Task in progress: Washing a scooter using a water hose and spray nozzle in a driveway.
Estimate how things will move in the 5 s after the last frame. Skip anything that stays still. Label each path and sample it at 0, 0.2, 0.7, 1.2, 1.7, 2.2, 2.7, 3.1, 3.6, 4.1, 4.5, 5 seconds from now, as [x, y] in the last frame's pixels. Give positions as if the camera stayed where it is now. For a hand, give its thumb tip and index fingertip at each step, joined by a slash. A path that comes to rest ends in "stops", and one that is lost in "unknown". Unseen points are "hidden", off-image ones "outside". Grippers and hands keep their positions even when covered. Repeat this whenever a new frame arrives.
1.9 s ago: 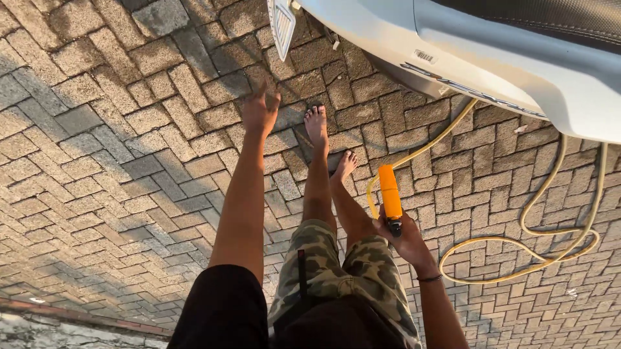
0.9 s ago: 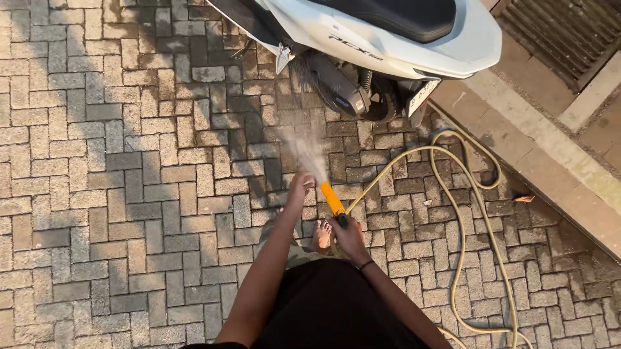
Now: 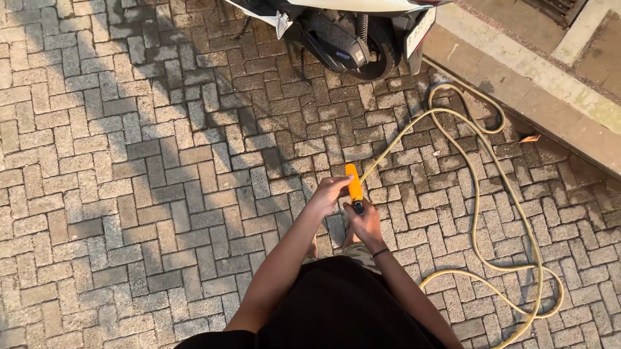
orange and black spray nozzle: [355, 187] [363, 194] [409, 202] [425, 204] [426, 199] [439, 190] [415, 180] [377, 167] [382, 131] [414, 101] [405, 122] [411, 118]
long yellow water hose: [476, 194] [488, 200] [521, 199] [535, 194] [542, 192] [535, 189] [516, 185] [489, 180] [468, 161] [497, 136] [515, 122] [512, 125]
left hand: [351, 176]/[356, 179] [364, 180]/[365, 185] [407, 187]/[409, 185] [423, 182]/[426, 188] [421, 178]/[421, 185] [423, 179]/[424, 190] [422, 187]/[414, 182] [358, 164]/[374, 168] [315, 179]/[321, 182] [337, 142]/[337, 148] [405, 102]/[407, 113] [416, 94]/[415, 100]
right hand: [346, 206]/[353, 202] [355, 212]/[363, 207] [406, 221]/[410, 223] [419, 222]/[418, 227] [433, 218]/[432, 215] [435, 208]/[438, 213] [414, 197]/[416, 207] [372, 187]/[377, 189] [368, 145]/[368, 154] [406, 113]/[405, 126] [402, 134]/[404, 138] [407, 139]/[406, 145]

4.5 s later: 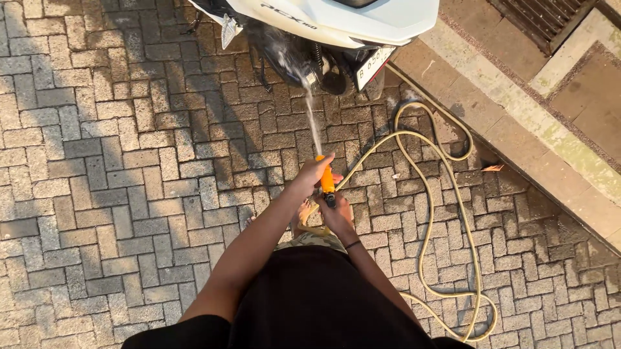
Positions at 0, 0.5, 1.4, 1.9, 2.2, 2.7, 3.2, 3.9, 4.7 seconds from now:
orange and black spray nozzle: [327, 180] [335, 175] [325, 176] [334, 173] [333, 174] [334, 176] [394, 155] [396, 122] [300, 10]
long yellow water hose: [431, 204] [433, 200] [433, 200] [438, 204] [441, 202] [446, 204] [444, 204] [432, 196] [299, 119]
left hand: [331, 158]/[334, 167] [342, 152]/[342, 155] [320, 113]/[326, 119] [343, 138]/[340, 145] [336, 129]/[334, 144] [336, 135]/[336, 145] [303, 153]/[304, 158] [248, 161]/[252, 165] [172, 152]/[181, 153]
right hand: [318, 197]/[323, 199] [329, 198]/[328, 203] [317, 196]/[321, 198] [324, 189]/[337, 184] [323, 193]/[325, 197] [327, 196]/[326, 201] [382, 166]/[378, 170] [377, 132]/[376, 138] [292, 18]/[296, 34]

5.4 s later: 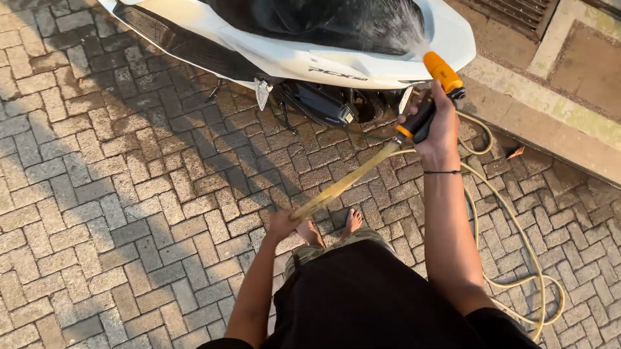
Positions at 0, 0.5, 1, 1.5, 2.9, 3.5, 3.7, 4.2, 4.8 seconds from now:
orange and black spray nozzle: [442, 80] [375, 80] [434, 82] [356, 59] outside outside outside outside outside
long yellow water hose: [344, 182] [208, 174] [357, 220] [309, 196] [201, 0] outside outside outside outside
left hand: [304, 221]/[300, 217] [58, 197]/[69, 204] [285, 236]/[275, 239] [253, 242]/[246, 250] [206, 107]/[200, 111] [75, 43]/[80, 48] outside outside outside
right hand: [434, 84]/[420, 96] [379, 83]/[360, 96] [438, 93]/[429, 97] [345, 73]/[341, 81] outside outside outside outside outside

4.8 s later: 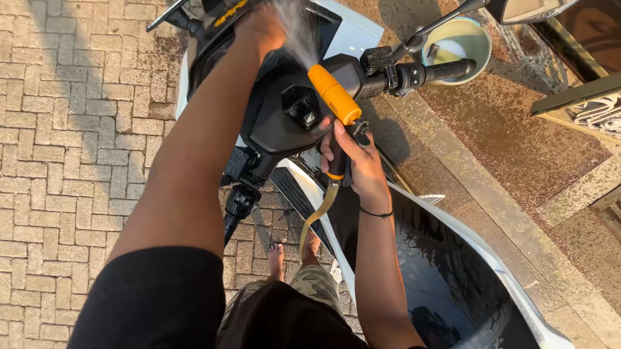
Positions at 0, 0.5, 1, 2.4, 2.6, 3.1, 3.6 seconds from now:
orange and black spray nozzle: [337, 99] [329, 105] [321, 129] [271, 282] [241, 289] [246, 307] [243, 284]
long yellow water hose: [318, 212] [317, 226] [318, 254] [206, 343] outside outside outside
left hand: [279, 27]/[276, 19] [255, 36]/[236, 18] [246, 66]/[213, 60] [236, 176]/[224, 137] [257, 152]/[240, 111] [247, 173]/[229, 119] [239, 216]/[221, 179]
right hand: [338, 125]/[324, 127] [328, 131]/[316, 135] [313, 153]/[307, 160] [256, 291]/[262, 290] [223, 295]/[230, 296] [227, 317]/[232, 316] [229, 297]/[232, 298]

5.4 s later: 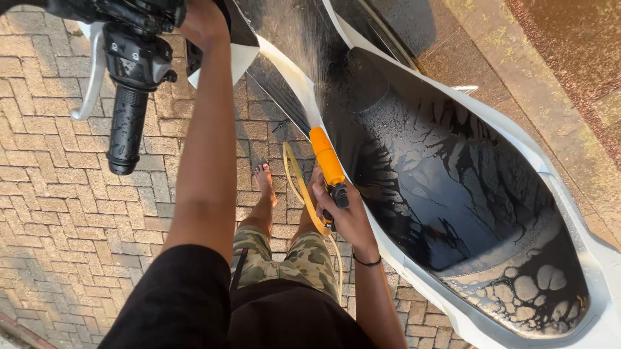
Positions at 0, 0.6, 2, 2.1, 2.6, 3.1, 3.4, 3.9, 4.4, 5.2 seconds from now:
orange and black spray nozzle: [329, 163] [347, 156] [239, 222] [226, 222] [255, 189] [217, 136] [126, 85] outside outside outside
long yellow water hose: [301, 189] [294, 201] [208, 284] [209, 288] [220, 260] [187, 207] [104, 156] outside outside outside
plastic bottle with red label and yellow cap: hidden [222, 97] [119, 274] [123, 268] [121, 243] [59, 187] outside outside outside outside
left hand: outside [234, 128]/[203, 105] [158, 243]/[159, 227] [161, 240]/[162, 224] [160, 218]/[159, 209] [95, 161]/[98, 154] outside outside outside outside
right hand: [316, 188]/[316, 187] [332, 182]/[331, 179] [225, 233]/[235, 237] [219, 236]/[231, 240] [240, 197]/[244, 202] [206, 143]/[214, 153] [115, 91]/[127, 107] outside outside outside

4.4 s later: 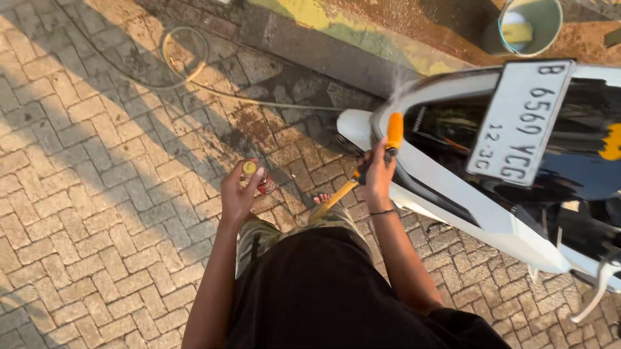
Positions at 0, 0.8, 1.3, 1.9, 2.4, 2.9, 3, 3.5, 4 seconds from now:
orange and black spray nozzle: [394, 136] [319, 79] [286, 70] [245, 30] [219, 15] [235, 35] [239, 43] [324, 99] [300, 136]
long yellow water hose: [330, 202] [237, 90] [208, 52] [169, 8] outside outside outside [248, 46] [215, 88]
plastic bottle with red label and yellow cap: [258, 177] outside outside outside outside stops
left hand: [260, 169]/[255, 160] outside outside outside outside outside outside outside [207, 73]/[220, 69]
right hand: [384, 140]/[376, 152] [319, 75]/[307, 80] [284, 67]/[272, 69] [235, 27]/[229, 30] [209, 3]/[196, 3] [227, 21]/[213, 21] [231, 32]/[220, 33] [309, 80]/[298, 87] [285, 125]/[276, 130]

